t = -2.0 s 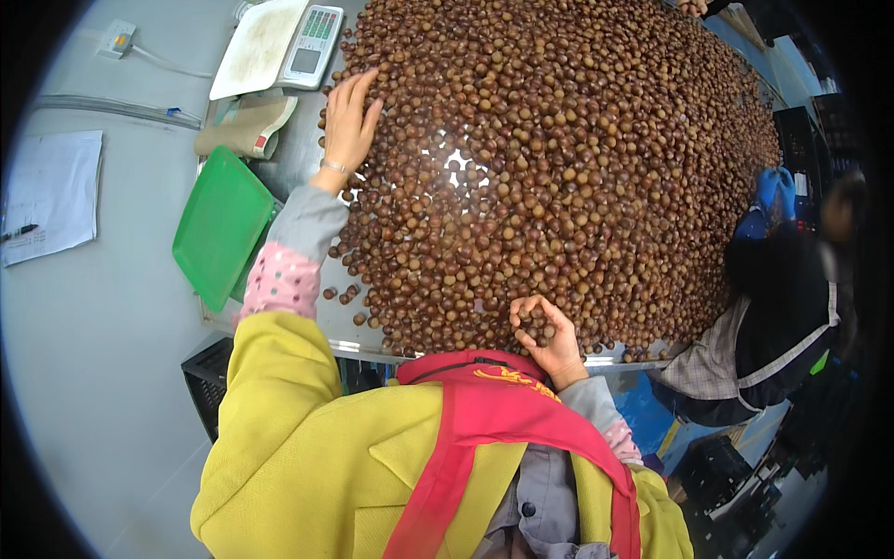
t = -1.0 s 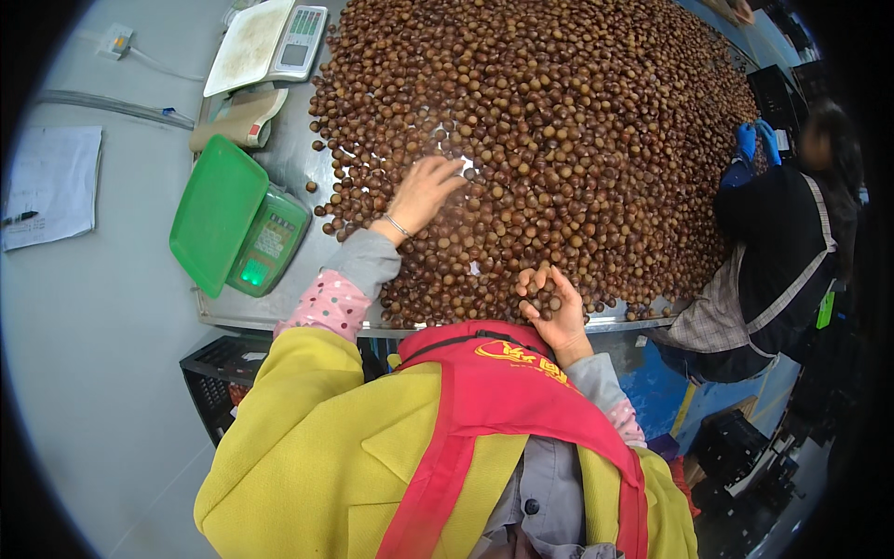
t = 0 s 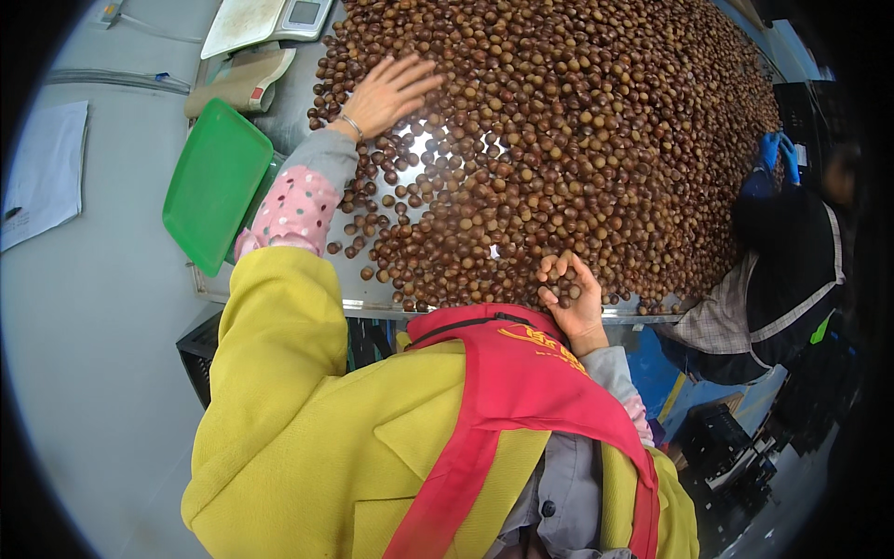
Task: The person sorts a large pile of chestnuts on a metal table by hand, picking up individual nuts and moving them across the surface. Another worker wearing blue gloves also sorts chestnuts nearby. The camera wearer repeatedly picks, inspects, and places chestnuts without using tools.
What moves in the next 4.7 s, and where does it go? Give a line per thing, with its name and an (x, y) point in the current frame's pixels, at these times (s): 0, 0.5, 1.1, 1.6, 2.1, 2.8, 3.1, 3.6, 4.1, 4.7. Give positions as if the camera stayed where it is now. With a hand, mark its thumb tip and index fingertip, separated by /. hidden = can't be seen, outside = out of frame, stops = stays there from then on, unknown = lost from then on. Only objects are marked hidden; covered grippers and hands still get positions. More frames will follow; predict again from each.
handful of chestnuts: (564, 286) (564, 288) (567, 298) (577, 299) (577, 304) (573, 305) stops
left hand: (422, 104)/(440, 78) (464, 253)/(483, 240) (420, 195)/(451, 175) (413, 134)/(418, 108) (507, 211)/(539, 185) (366, 139)/(353, 115) (535, 344)/(556, 350) outside outside outside
right hand: (575, 254)/(566, 271) (575, 260)/(569, 278) (581, 270)/(574, 288) (599, 272)/(577, 276) (598, 280)/(576, 281) (598, 278)/(571, 277) (596, 281)/(569, 280) stops

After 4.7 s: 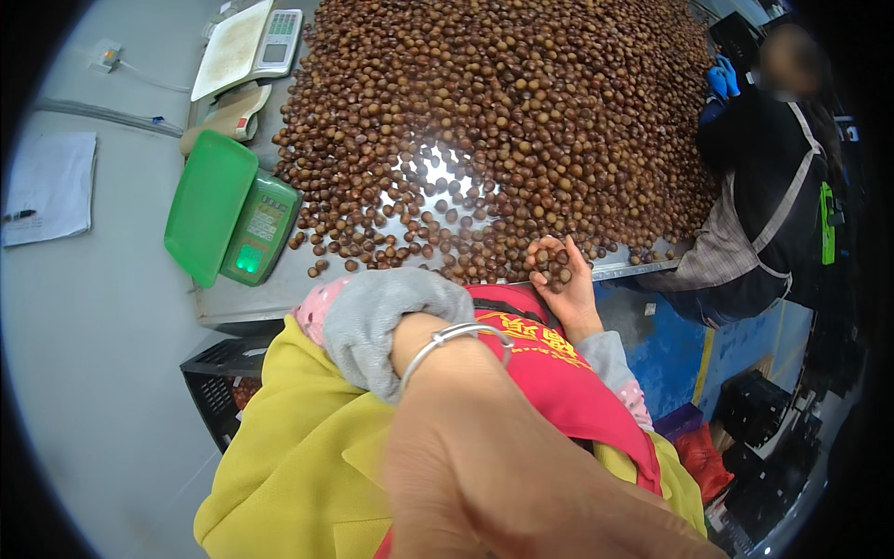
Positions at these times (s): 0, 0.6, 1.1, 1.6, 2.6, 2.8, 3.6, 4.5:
left hand: outside (635, 224)/(638, 221) (475, 140)/(500, 125) (424, 140)/(434, 114) (354, 168)/(349, 152) (397, 160)/(392, 152) (520, 125)/(523, 111) (369, 134)/(365, 110)
right hand: (570, 236)/(546, 242) (570, 243)/(548, 243) (571, 233)/(549, 236) (568, 228)/(544, 233) (550, 234)/(534, 235) (544, 231)/(521, 231) (557, 230)/(540, 226) (559, 231)/(539, 227)

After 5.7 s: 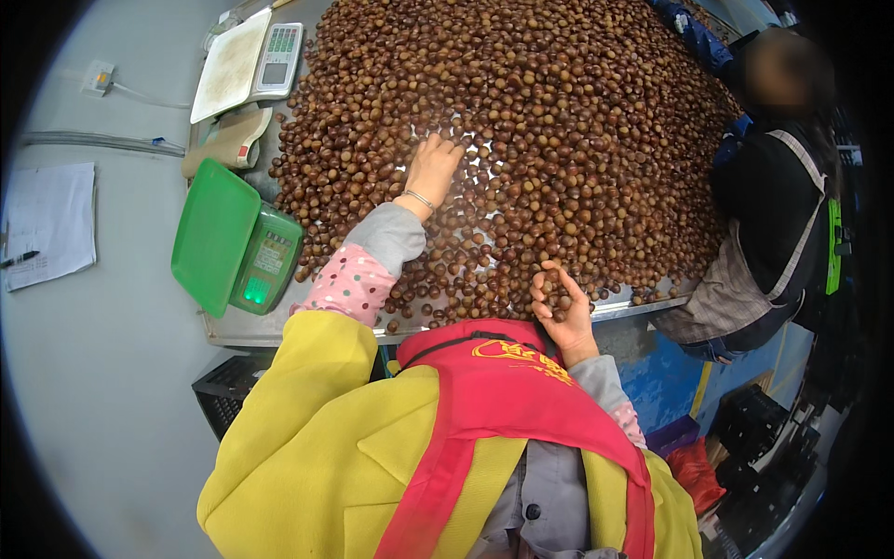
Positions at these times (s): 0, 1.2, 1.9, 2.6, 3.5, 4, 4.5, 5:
handful of chestnuts: (555, 293) (543, 289) (540, 288) (557, 297) (554, 304) (548, 314) (566, 329) (576, 332)
left hand: (451, 162)/(460, 150) (472, 71)/(479, 58) (383, 149)/(374, 119) (453, 252)/(466, 226) (389, 140)/(400, 130) (543, 293)/(549, 269) (527, 243)/(528, 224) (395, 201)/(395, 181)
right hand: (564, 269)/(545, 263) (554, 265)/(535, 262) (555, 266)/(532, 257) (575, 276)/(553, 265) (572, 282)/(549, 272) (566, 287)/(544, 287) (586, 311)/(565, 303) (597, 314)/(579, 304)

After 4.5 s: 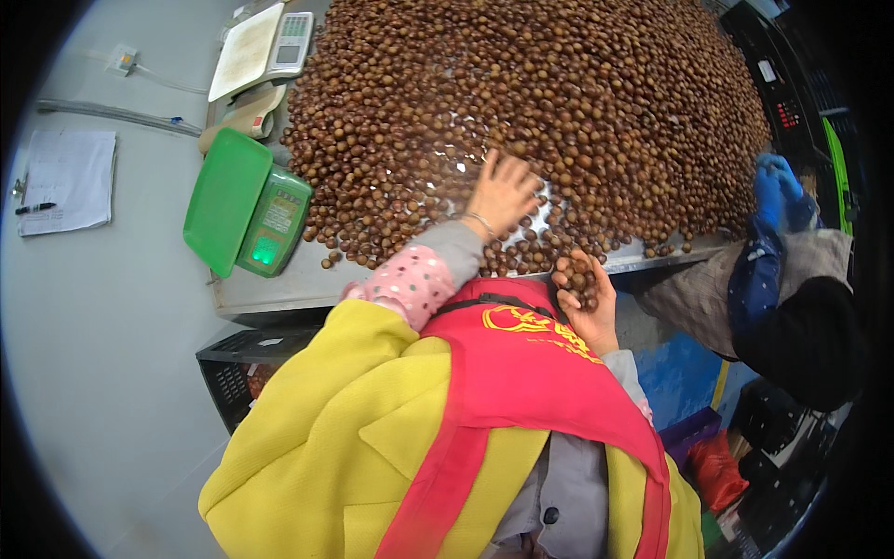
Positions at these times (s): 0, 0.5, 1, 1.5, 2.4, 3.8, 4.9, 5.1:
handful of chestnuts: (577, 279) (589, 286) (586, 297) (599, 315) (628, 286) (629, 266) (626, 241) (627, 244)
single brown chestnut: hidden hidden hidden hidden hidden hidden (510, 156) (566, 171)
left hand: (533, 200)/(532, 180) (401, 160)/(400, 142) (511, 286)/(535, 269) (456, 188)/(474, 163) (582, 216)/(593, 201) (451, 158)/(451, 151) (507, 166)/(505, 150) (563, 180)/(564, 165)
right hand: (596, 260)/(574, 252) (609, 266)/(589, 256) (606, 277)/(587, 268) (621, 301)/(604, 291) (644, 269)/(627, 262) (645, 249)/(629, 240) (637, 221)/(619, 218) (637, 217)/(617, 218)

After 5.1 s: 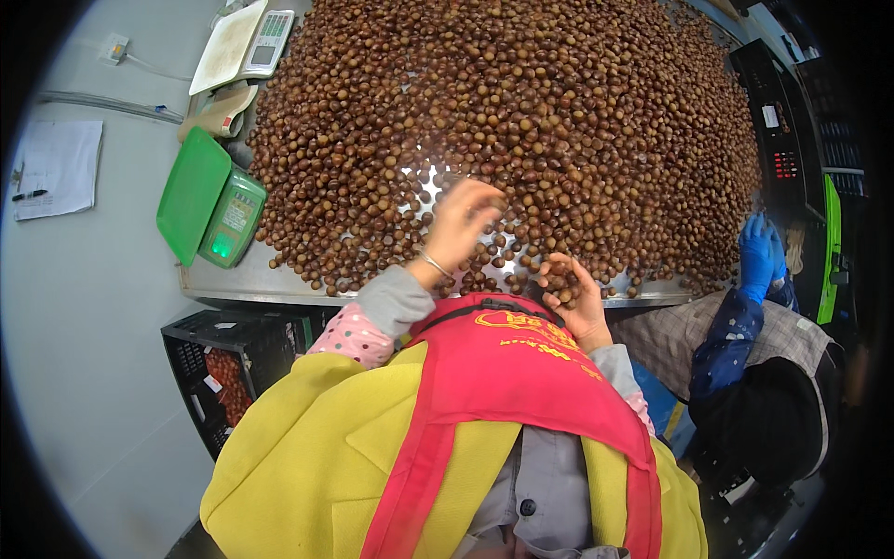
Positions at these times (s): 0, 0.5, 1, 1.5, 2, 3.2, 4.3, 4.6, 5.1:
handful of chestnuts: (560, 284) (563, 280) (564, 278) (566, 280) (562, 282) (570, 292) (593, 300) (661, 215) (755, 183)
left hand: (494, 214)/(498, 198) (547, 176)/(549, 166) (466, 134)/(467, 121) (386, 128)/(376, 109) (500, 136)/(512, 82) unknown
right hand: (575, 258)/(554, 256) (578, 261)/(560, 254) (579, 259)/(561, 252) (580, 261)/(564, 252) (579, 264)/(562, 252) (590, 275)/(571, 262) (617, 287)/(604, 270) (682, 207)/(671, 190) (768, 189)/(769, 185)

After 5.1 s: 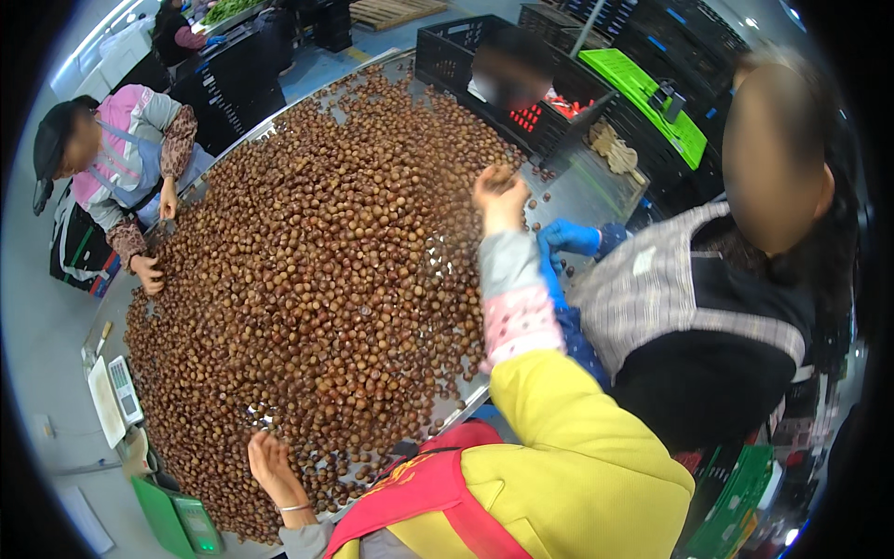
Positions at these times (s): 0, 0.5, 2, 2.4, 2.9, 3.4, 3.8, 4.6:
left hand: (250, 443)/(260, 432) (324, 433)/(330, 428) (257, 355)/(249, 338) (228, 372)/(223, 360) (204, 323)/(199, 318) (220, 294)/(214, 293) (225, 341)/(223, 337) (256, 397)/(246, 384)
right hand: (518, 167)/(514, 164) (512, 124)/(500, 128) (305, 275)/(299, 279) (264, 250)/(255, 249) (266, 271)/(256, 265) (292, 344)/(288, 358) (285, 377)/(283, 381) (352, 387)/(346, 389)

